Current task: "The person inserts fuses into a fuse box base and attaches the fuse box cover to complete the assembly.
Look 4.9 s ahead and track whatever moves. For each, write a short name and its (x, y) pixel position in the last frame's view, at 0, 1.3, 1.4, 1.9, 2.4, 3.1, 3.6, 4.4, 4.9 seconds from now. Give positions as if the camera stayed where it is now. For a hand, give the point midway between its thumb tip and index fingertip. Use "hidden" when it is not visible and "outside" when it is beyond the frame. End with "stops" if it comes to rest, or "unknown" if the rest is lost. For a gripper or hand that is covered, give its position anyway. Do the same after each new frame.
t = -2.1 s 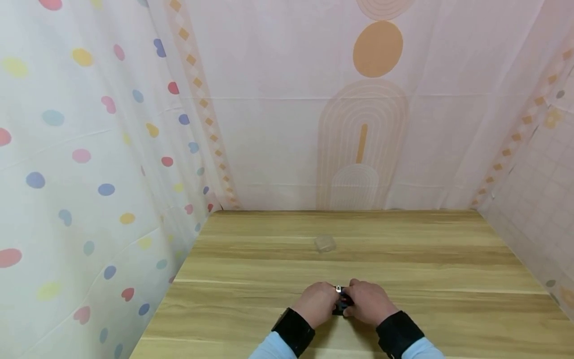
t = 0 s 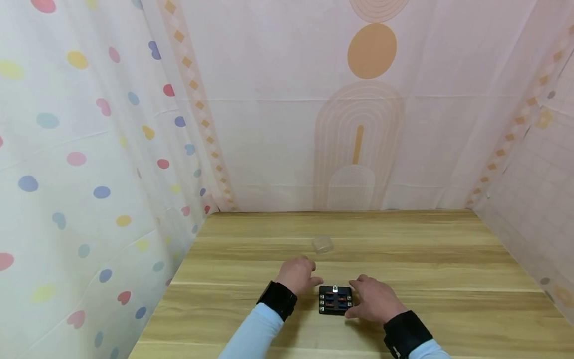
left hand: (304, 275) (304, 258) (305, 256) (308, 247) (309, 245) (311, 244) (310, 246) (308, 248) (305, 251)

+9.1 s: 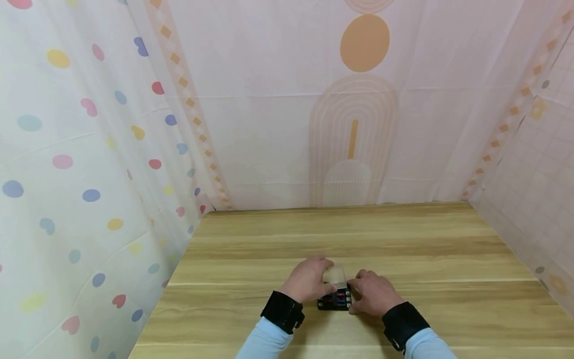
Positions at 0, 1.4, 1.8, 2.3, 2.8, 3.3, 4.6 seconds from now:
clear plastic fuse box cover: (335, 276) (338, 294) stops
left hand: (320, 275) (323, 298) stops

